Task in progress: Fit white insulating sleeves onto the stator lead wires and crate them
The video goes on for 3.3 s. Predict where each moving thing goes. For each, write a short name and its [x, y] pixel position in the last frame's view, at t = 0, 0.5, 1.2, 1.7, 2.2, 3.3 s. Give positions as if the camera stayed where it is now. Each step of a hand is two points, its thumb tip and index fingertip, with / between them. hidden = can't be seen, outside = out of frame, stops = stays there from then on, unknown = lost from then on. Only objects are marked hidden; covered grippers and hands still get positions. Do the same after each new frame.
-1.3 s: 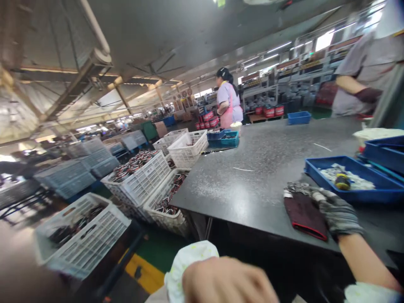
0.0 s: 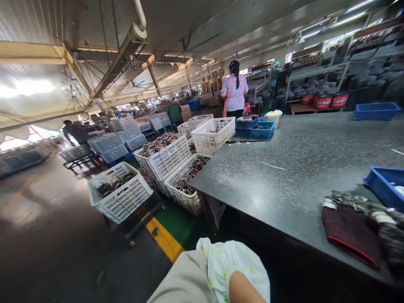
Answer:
maroon work glove: hidden hidden [346, 218] [349, 221] [338, 217] [344, 213]

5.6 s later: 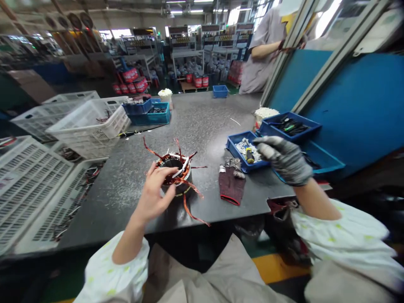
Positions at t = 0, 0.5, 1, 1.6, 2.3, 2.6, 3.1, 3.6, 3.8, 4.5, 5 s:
tall stator with white sleeves: [174, 173] [172, 170] [172, 171] [174, 172] [175, 171] [176, 171] [177, 173] [179, 173] [171, 175] [174, 175] [160, 158]
black insulating sleeve: hidden [199, 151] [198, 152] [196, 152] [193, 156] [193, 159] [167, 155] [145, 152] [137, 150] stops
left hand: [170, 182]/[174, 173] [179, 157]/[180, 155] [178, 157]/[181, 156] [178, 157]/[182, 157] [175, 157]/[178, 156] [176, 157]/[177, 157] [177, 157]/[178, 156] [174, 155]/[174, 155] [135, 154]/[138, 150] [167, 192]/[167, 170] [159, 152]/[152, 161]
right hand: [257, 143]/[254, 142] [204, 152]/[200, 149] [202, 150]/[201, 152] [195, 151]/[192, 151] [196, 150]/[197, 159] [189, 155]/[198, 165] [184, 150]/[192, 157] [168, 141]/[167, 140] [197, 135]/[191, 134] [181, 216]/[172, 211] [207, 198]/[202, 195]

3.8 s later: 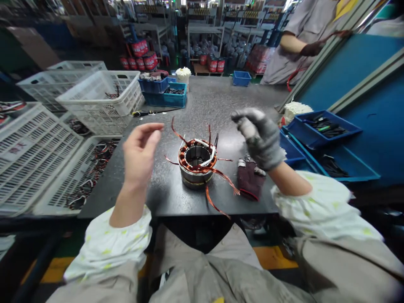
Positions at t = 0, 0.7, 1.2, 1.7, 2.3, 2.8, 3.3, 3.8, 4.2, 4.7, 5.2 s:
tall stator with white sleeves: [198, 162] [200, 162] [185, 142] [149, 143] [143, 142] stops
short stator with copper leads: [197, 182] [197, 182] [197, 182] [197, 182] [200, 170] [198, 176] [203, 176] stops
left hand: [163, 134]/[165, 130] [191, 178]/[193, 156] [186, 135]/[175, 145] [150, 151]/[146, 146] [205, 177]/[202, 184] [201, 175]/[203, 167] [200, 165]/[202, 163] [197, 166]/[200, 165] [201, 161]/[202, 164] [193, 165]/[196, 166] [201, 163]/[199, 163]
right hand: [234, 121]/[224, 120] [206, 204]/[198, 198] [226, 189]/[220, 185] [226, 191]/[220, 187] [212, 168]/[206, 162] [205, 181]/[204, 173] [218, 169]/[209, 173] [207, 157]/[207, 158] [203, 167]/[204, 161] [230, 124]/[222, 135] [247, 160]/[243, 157]

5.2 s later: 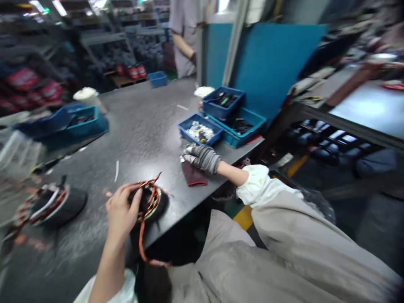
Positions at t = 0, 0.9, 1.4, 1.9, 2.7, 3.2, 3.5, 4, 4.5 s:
short stator with copper leads: [148, 202] [145, 206] [147, 203] [153, 202] [157, 200] stops
black insulating sleeve: hidden hidden hidden hidden [162, 175] [163, 181] [168, 181] [171, 179] [162, 186]
left hand: [142, 188]/[144, 187] [139, 192]/[137, 193] [140, 191]/[139, 192] [147, 190]/[149, 189] [148, 189]/[152, 187] [150, 188]/[153, 187] [150, 188]/[153, 188] [151, 189]/[155, 190] [152, 189]/[158, 188]
right hand: [188, 158]/[185, 157] [217, 103]/[218, 103] [221, 98]/[220, 99] unknown

